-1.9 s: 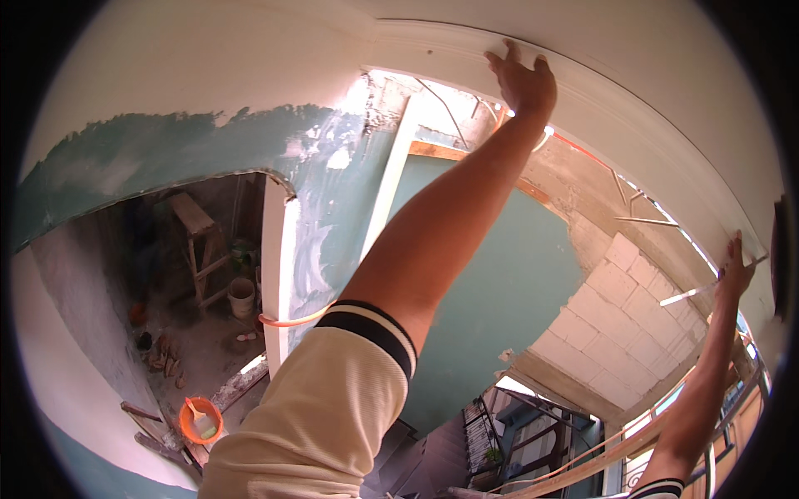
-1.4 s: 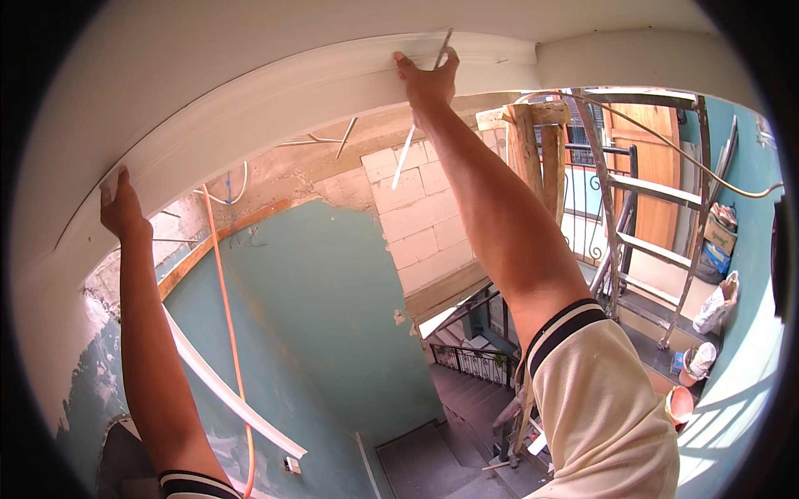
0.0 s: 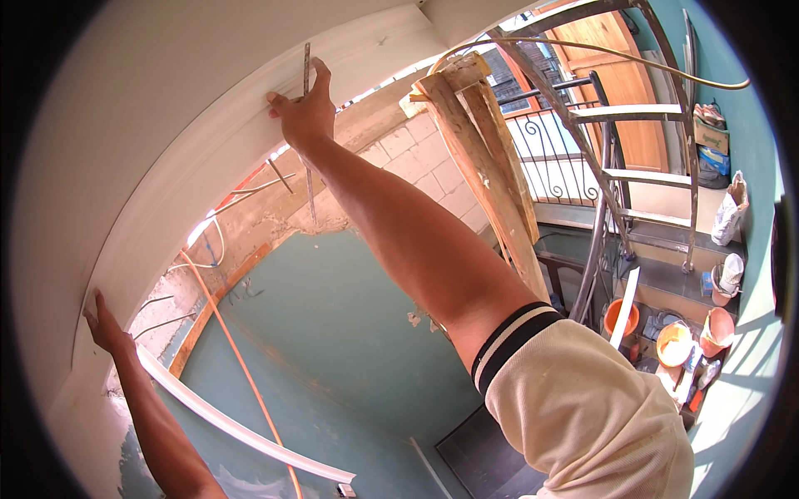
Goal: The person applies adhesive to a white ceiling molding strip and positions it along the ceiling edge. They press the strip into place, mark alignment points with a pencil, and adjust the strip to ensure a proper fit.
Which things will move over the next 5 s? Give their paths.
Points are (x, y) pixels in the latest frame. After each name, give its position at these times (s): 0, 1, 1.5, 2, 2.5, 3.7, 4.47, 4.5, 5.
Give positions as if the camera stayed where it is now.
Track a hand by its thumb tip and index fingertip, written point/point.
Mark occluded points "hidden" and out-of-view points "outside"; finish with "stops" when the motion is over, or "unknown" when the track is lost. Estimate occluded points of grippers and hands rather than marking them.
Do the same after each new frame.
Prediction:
long white ceiling molding strip: (200, 137) (202, 144) (182, 167) (209, 143) (195, 161) (189, 150) (231, 238) (237, 264) (499, 467)
thin hacksaw blade: (307, 150) (317, 137) (447, 80) (445, 86) (425, 93) (418, 71) (585, 151) (589, 170) (669, 394)
left hand: (98, 289)/(88, 308) (102, 289)/(91, 305) (110, 296)/(91, 302) (106, 304)/(91, 307) (107, 301)/(90, 304) (106, 294)/(86, 292) (102, 361)/(110, 340) (111, 376)/(119, 354) (302, 482)/(315, 466)
right hand: (271, 101)/(313, 68) (286, 89)/(317, 65) (439, 20)/(442, 22) (444, 37)/(438, 37) (420, 32)/(418, 40) (414, 11)/(413, 16) (620, 65)/(602, 69) (635, 88)/(616, 91) (708, 338)/(689, 325)

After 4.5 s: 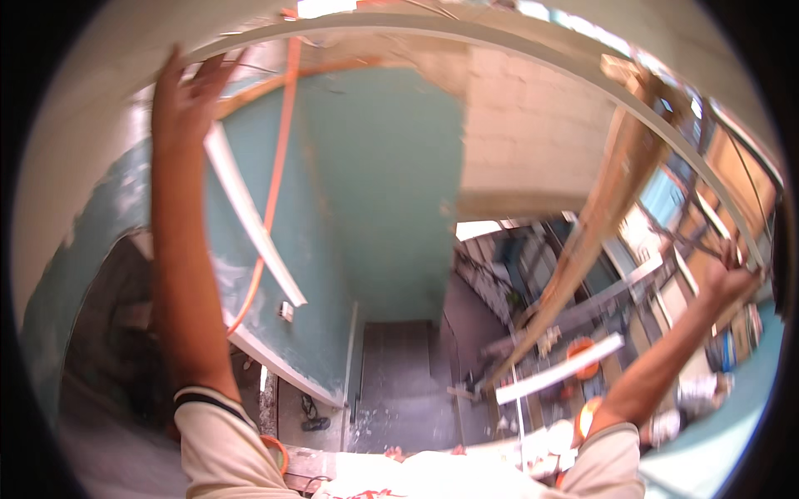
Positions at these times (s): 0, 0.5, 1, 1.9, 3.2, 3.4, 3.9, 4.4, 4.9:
long white ceiling molding strip: (506, 40) (488, 373) (470, 412) (540, 392) (539, 392) (539, 392) (541, 394) (542, 396) (546, 379)
thin hacksaw blade: (693, 243) (596, 438) (511, 430) (551, 404) (544, 443) stops
left hand: (195, 47)/(217, 36) (298, 268)/(320, 260) (338, 358)/(350, 354) (430, 392)/(431, 391) (468, 407)/(470, 407) (469, 406)/(471, 406) (479, 408)/(481, 408) (478, 410)/(480, 409) (477, 388)/(481, 383)
right hand: (756, 246)/(747, 231) (649, 429)/(646, 408) (535, 421)/(524, 424) (567, 388)/(565, 390) (540, 441)/(546, 441) (536, 459)/(539, 455) (546, 421)/(550, 419) (565, 386)/(566, 385) (552, 386)/(552, 380)

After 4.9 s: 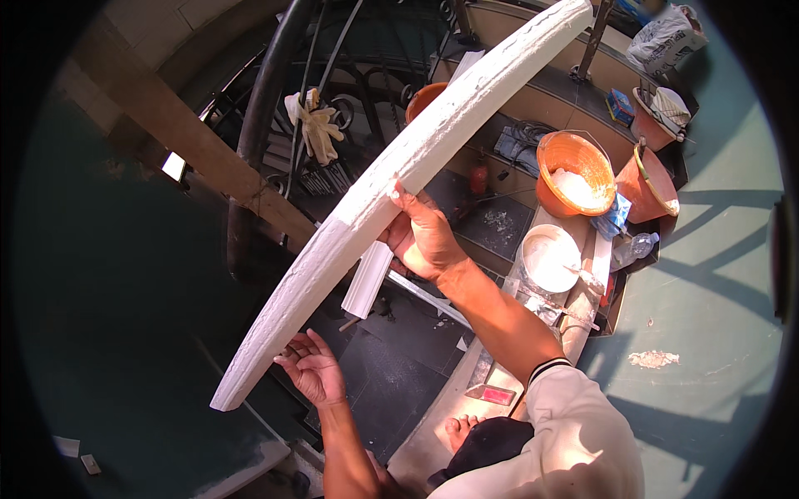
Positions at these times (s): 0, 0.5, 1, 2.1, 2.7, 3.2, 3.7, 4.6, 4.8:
long white ceiling molding strip: (375, 193) (319, 288) (183, 387) (266, 297) (409, 334) (441, 332) (439, 330) (461, 316) (466, 317)
putty knife: (582, 274) (582, 274) (582, 274) (562, 280) (577, 260) (591, 191) (577, 232) (620, 182) (615, 192)
left hand: (275, 365)/(275, 342) (177, 415)/(166, 376) unknown
right hand: (401, 188)/(383, 176) (562, 158)/(527, 126) (389, 385)/(375, 375) (567, 276)/(568, 282) (582, 273)/(576, 273) (582, 214)/(590, 198) (578, 255)/(586, 235) (623, 203)/(614, 200) (615, 206)/(607, 205)

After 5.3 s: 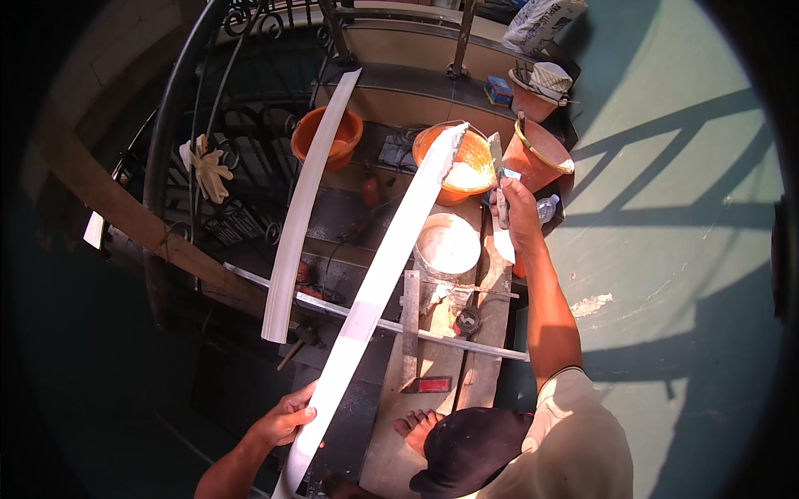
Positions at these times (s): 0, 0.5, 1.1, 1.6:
putty knife: (498, 172) (488, 179) (472, 185) (477, 163)
right hand: (504, 179)/(494, 187) (492, 188)/(484, 196) (480, 201)/(476, 182) (481, 185)/(477, 162)

